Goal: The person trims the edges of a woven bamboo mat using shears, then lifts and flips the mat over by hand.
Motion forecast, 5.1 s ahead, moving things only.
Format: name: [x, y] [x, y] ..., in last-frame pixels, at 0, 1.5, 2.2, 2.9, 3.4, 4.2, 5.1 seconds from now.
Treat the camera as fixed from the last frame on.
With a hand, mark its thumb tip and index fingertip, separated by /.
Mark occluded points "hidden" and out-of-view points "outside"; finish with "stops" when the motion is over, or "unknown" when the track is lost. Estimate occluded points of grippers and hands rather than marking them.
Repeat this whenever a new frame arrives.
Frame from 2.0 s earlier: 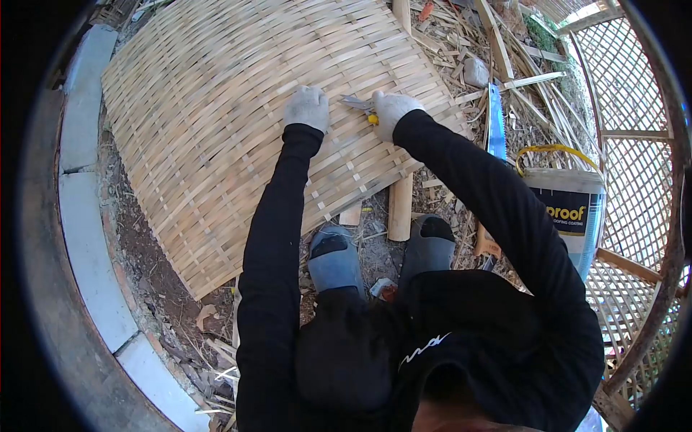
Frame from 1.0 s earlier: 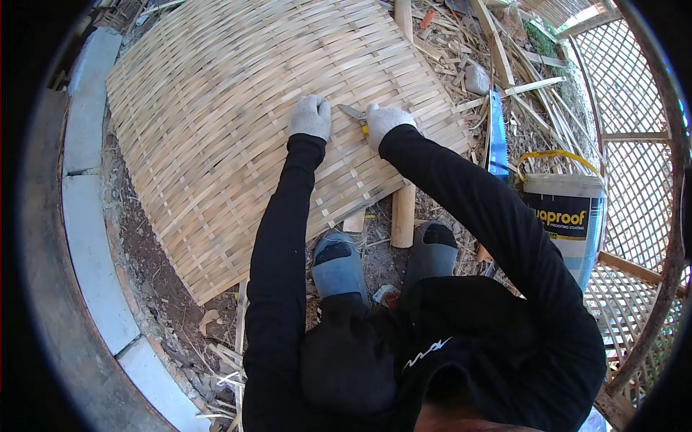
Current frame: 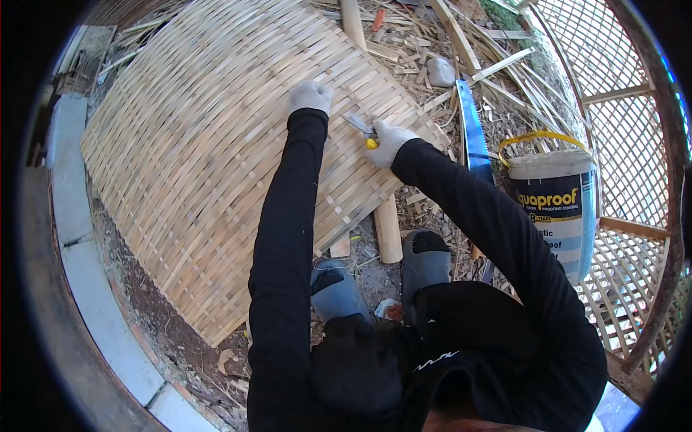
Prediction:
yellow-handled shears: [369, 135] [364, 78] [440, 153] [422, 156] [426, 157] [421, 163] [419, 155]
left hand: [326, 90]/[319, 93] [333, 67]/[329, 77] [389, 260]/[390, 234] [385, 294]/[373, 292] [377, 288]/[371, 282] [377, 283]/[373, 277] [376, 282]/[374, 276]
right hand: [366, 151]/[376, 131] [368, 89]/[376, 80] [429, 167]/[432, 160] [422, 171]/[427, 169] [423, 171]/[429, 172] [414, 176]/[417, 181] [409, 161]/[416, 171]

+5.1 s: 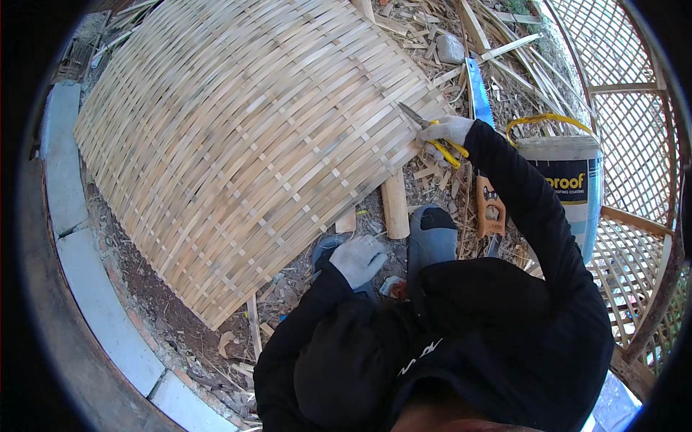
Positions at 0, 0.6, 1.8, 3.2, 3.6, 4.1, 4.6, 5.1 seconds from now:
yellow-handled shears: [430, 129] [397, 157] [485, 126] [458, 188] [440, 196] [463, 190] [461, 204] [458, 199]
left hand: [383, 258]/[381, 253] [384, 257]/[381, 250] [383, 255]/[382, 245] [415, 243]/[417, 232] [371, 195]/[402, 200] [403, 137]/[398, 130] [410, 131]/[401, 131] [406, 126]/[405, 126]
right hand: [420, 134]/[426, 144] [404, 168]/[406, 151] [490, 109]/[474, 114] [464, 199]/[427, 182] [436, 210]/[413, 187] [466, 184]/[436, 186] [450, 214]/[447, 201] [448, 210]/[445, 196]

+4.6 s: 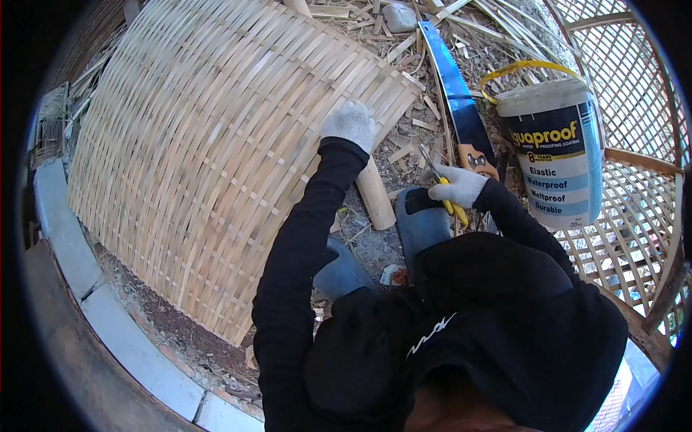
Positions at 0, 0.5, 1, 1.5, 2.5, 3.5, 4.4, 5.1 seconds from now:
yellow-handled shears: [442, 180] [437, 177] [435, 175] [436, 173] [431, 176] [432, 175] [433, 162] [403, 187]
left hand: [370, 117]/[361, 119] [363, 114]/[361, 114] [364, 114]/[374, 108] [349, 118]/[347, 114] [360, 115]/[372, 109] [343, 126]/[341, 124] [384, 258]/[384, 252] [331, 211]/[323, 196]
right hand: [431, 194]/[427, 179] [427, 191]/[423, 176] [425, 190]/[420, 176] [427, 186]/[419, 179] [421, 191]/[417, 184] [422, 190]/[419, 181] [423, 172]/[421, 154] [394, 203]/[388, 177]

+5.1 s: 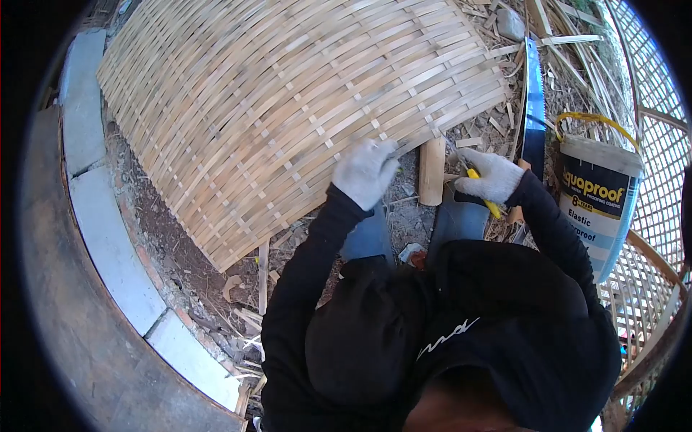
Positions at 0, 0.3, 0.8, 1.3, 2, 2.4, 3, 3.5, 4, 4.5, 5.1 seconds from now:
yellow-handled shears: [471, 173] [466, 173] [408, 186] [375, 147] [382, 154] [390, 152] [397, 154] [370, 157] [377, 164] [381, 159] [386, 100]
left hand: [395, 165]/[393, 147] [402, 173]/[398, 146] [396, 170]/[400, 156] [335, 163]/[322, 146] [242, 174]/[241, 174] [221, 266]/[216, 266] [221, 312]/[211, 314] [268, 150]/[266, 143] [270, 143]/[265, 143] [303, 120]/[297, 119] [299, 99]/[300, 101]
right hand: [460, 183]/[458, 157] [454, 187]/[450, 162] [402, 207]/[390, 167] [385, 170]/[380, 146] [393, 177]/[385, 156] [399, 175]/[394, 156] [405, 178]/[398, 150] [383, 179]/[377, 149] [392, 186]/[388, 157] [394, 182]/[386, 149] [406, 118]/[407, 93]

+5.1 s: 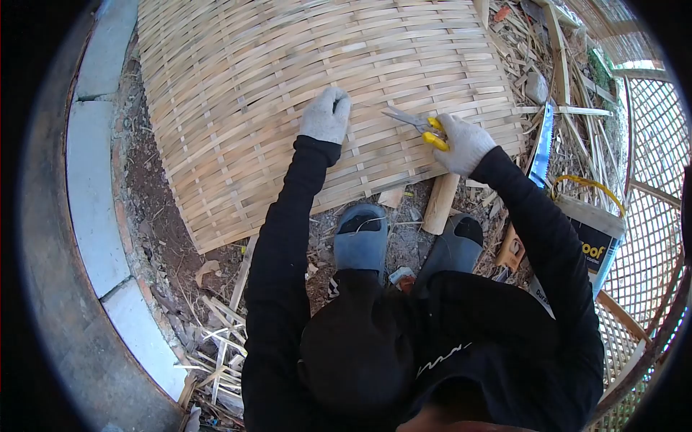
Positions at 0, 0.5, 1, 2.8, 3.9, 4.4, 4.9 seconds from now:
yellow-handled shears: [424, 126] [421, 113] [425, 113] [475, 118] [394, 116] [324, 106] [312, 107]
left hand: [346, 100]/[344, 102] [356, 93]/[358, 96] [371, 107]/[373, 111] [155, 217]/[150, 216] [278, 114]/[275, 113] stops
right hand: [438, 148]/[443, 126] [440, 130]/[443, 109] [446, 126]/[444, 105] [477, 132]/[486, 118] [406, 131]/[409, 108] [347, 109]/[344, 96] [330, 106]/[329, 98]

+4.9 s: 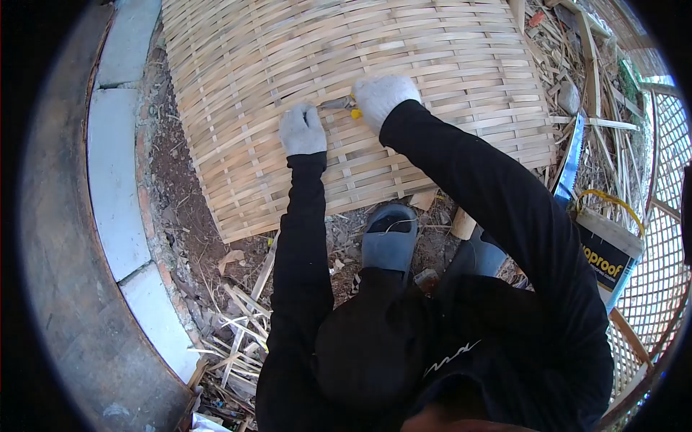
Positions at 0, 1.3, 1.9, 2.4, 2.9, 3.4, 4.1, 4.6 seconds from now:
yellow-handled shears: [349, 105] [374, 108] [421, 117] [419, 117] stops
left hand: [312, 108]/[309, 108] [286, 119]/[284, 118] [235, 183]/[221, 170] [319, 124]/[314, 115] [321, 114]/[316, 115] [334, 92]/[335, 91] [342, 89]/[343, 86] [291, 107]/[289, 104]
right hand: [367, 105]/[367, 96] [395, 119]/[395, 105] [428, 135]/[432, 106] [430, 136]/[434, 107] [429, 135]/[435, 108] [429, 134]/[435, 108] [429, 123]/[430, 106] [431, 131]/[435, 114]

